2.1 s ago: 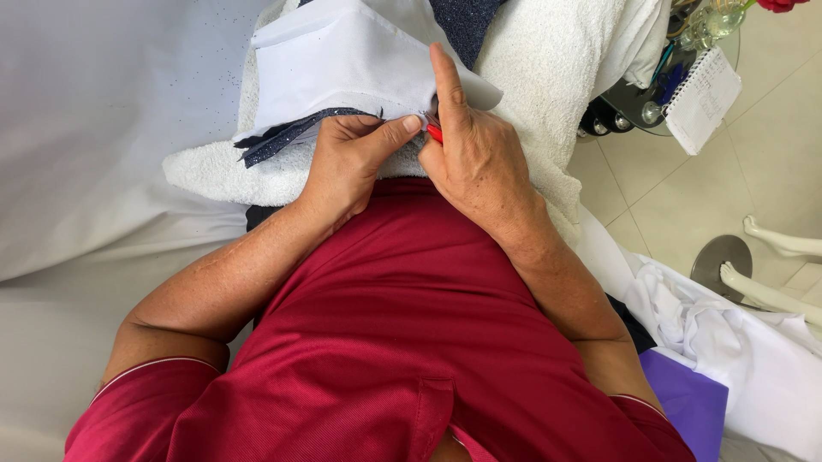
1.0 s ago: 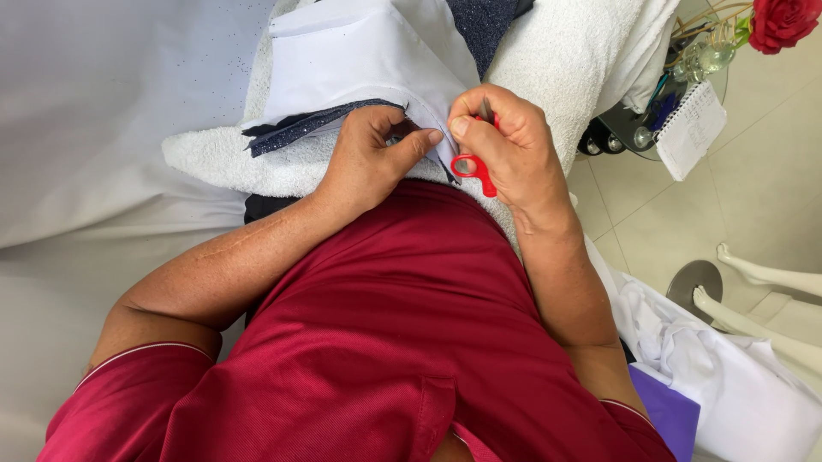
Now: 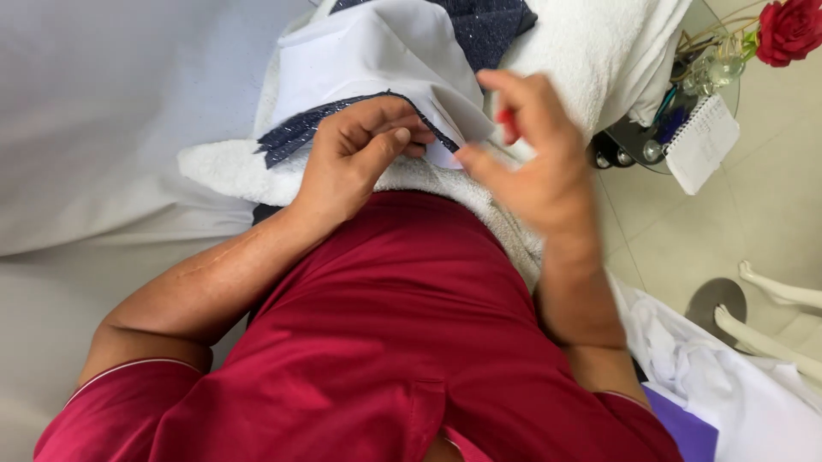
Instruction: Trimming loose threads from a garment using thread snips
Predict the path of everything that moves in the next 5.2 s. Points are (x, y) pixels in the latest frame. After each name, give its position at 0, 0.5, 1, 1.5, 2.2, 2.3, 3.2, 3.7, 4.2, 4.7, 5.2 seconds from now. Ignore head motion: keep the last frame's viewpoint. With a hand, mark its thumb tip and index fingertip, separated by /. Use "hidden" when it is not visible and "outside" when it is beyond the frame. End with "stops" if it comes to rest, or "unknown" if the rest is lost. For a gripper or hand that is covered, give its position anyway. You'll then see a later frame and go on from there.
navy sparkly garment with white lining: (385, 59) (421, 72) (422, 91) (414, 99) (419, 92) (412, 101) (429, 105) (421, 102) (422, 97) (413, 90) (416, 89)
red thread snips: (507, 123) (503, 130) (523, 104) (544, 105) (567, 135) (534, 168) (540, 149) (543, 139) (553, 109) (450, 157) (449, 159)
left hand: (404, 134)/(420, 117) (375, 112)/(403, 89) (391, 126)/(410, 117) (385, 127)/(395, 129) (347, 100)/(351, 107) (344, 112)/(357, 118) (382, 141)/(413, 136) (391, 141)/(405, 144) (406, 142)/(415, 143) (396, 144)/(416, 141) (395, 144)/(418, 140)
right hand: (463, 150)/(481, 79) (466, 141)/(468, 138) (484, 116)/(490, 113) (504, 116)/(513, 109) (527, 135)/(536, 135) (517, 154)/(515, 154) (531, 174)/(510, 169) (508, 149)/(512, 149) (526, 115)/(545, 94) (436, 165)/(441, 151) (433, 165)/(442, 147)

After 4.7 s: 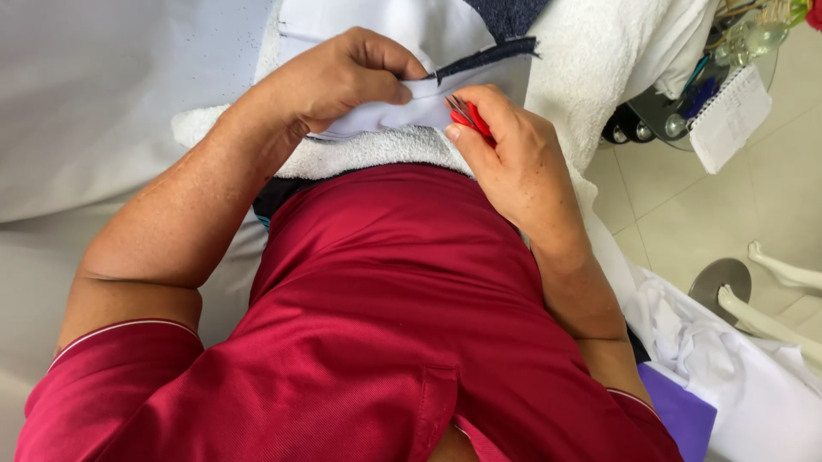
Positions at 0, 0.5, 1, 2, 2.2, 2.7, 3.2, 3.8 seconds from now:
right hand: (453, 127)/(459, 110) (449, 127)/(460, 107) (449, 126)/(457, 112) (460, 105)/(445, 111) (457, 109)/(444, 115) (452, 105)/(445, 119) (447, 133)/(452, 131) (444, 129)/(449, 126)

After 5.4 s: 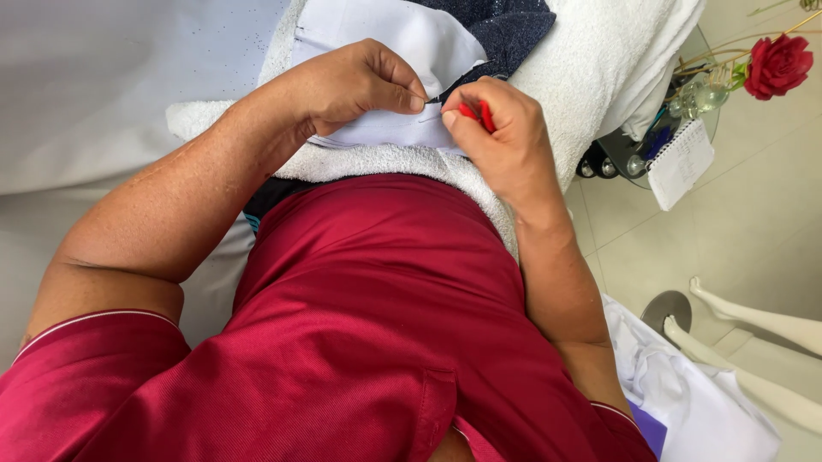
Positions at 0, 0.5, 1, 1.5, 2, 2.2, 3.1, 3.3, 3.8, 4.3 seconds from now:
navy sparkly garment with white lining: (424, 54) (429, 54) (444, 68) (425, 56) (414, 55) stops
red thread snips: (478, 115) (487, 104) (496, 91) (505, 78) (458, 134) stops
left hand: (421, 108)/(427, 105) (411, 93)/(412, 108) (415, 98)/(425, 105) (427, 104)/(424, 110) (419, 106)/(416, 108) (416, 103)/(410, 115) (414, 108)/(416, 119) stops

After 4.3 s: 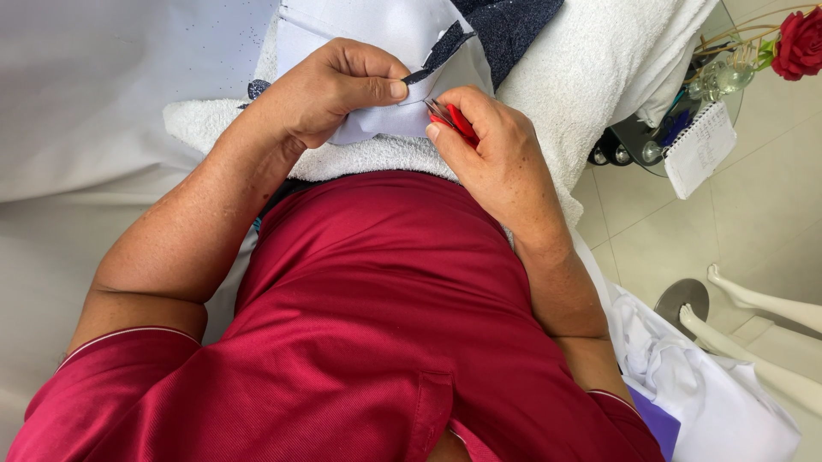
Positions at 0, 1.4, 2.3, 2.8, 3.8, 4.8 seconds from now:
navy sparkly garment with white lining: (408, 38) (411, 37) (410, 38) (411, 36) outside (456, 16)
red thread snips: (452, 121) (455, 131) (449, 124) (447, 123) (471, 103) (471, 111)
left hand: (411, 92)/(414, 103) (412, 89)/(407, 105) (419, 89)/(411, 101) (417, 89)/(411, 100) (418, 61)/(416, 69) (422, 68)/(419, 76)
right hand: (436, 126)/(442, 124) (448, 101)/(437, 118) (440, 131)/(438, 126) (438, 130)/(438, 126) (460, 108)/(459, 102) (466, 117)/(461, 111)

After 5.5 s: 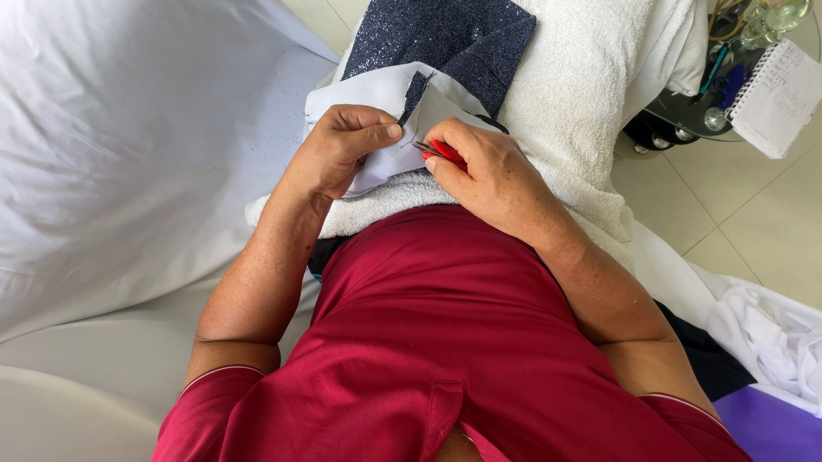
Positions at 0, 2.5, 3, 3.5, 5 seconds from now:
navy sparkly garment with white lining: (414, 85) (424, 108) (367, 101) (404, 90) (412, 55)
red thread snips: (442, 153) hidden (477, 83) (576, 100) (629, 40)
left hand: (401, 131)/(405, 136) (401, 150)/(402, 156) (380, 166)/(381, 171) (431, 143)/(437, 140) (453, 92)/(456, 93)
right hand: (437, 157)/(432, 153) (542, 28)/(532, 8) (457, 125)/(434, 94) (537, 89)/(547, 62) (591, 11)/(591, 11)

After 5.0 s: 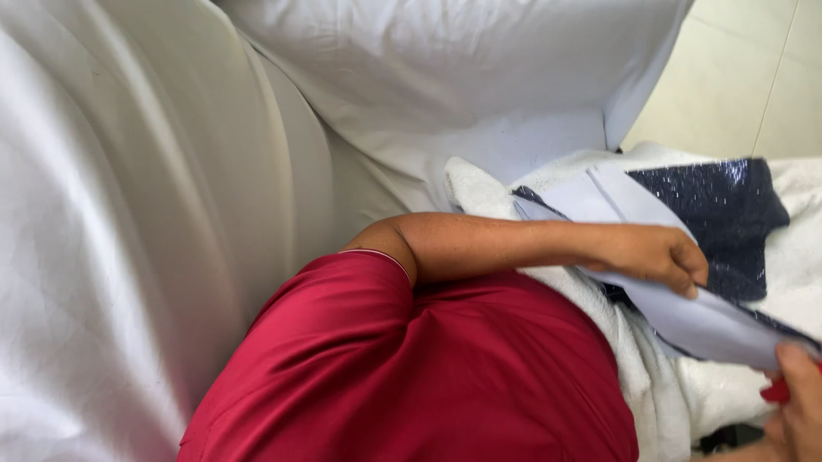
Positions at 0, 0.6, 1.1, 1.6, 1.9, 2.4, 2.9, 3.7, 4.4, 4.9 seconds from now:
navy sparkly garment with white lining: (668, 225) (683, 241) (697, 252) (690, 254) stops
red thread snips: (783, 388) (787, 322) (748, 355) (692, 322) stops
left hand: (690, 294)/(691, 297) (669, 261)/(660, 264) (680, 275)/(674, 281) (678, 280)/(669, 284) (677, 282)/(668, 288) (680, 282)/(669, 289) (678, 282)/(667, 288) stops
right hand: (789, 347)/(781, 343) (755, 285)/(760, 320) (725, 340)/(736, 341) (684, 318)/(687, 312) stops

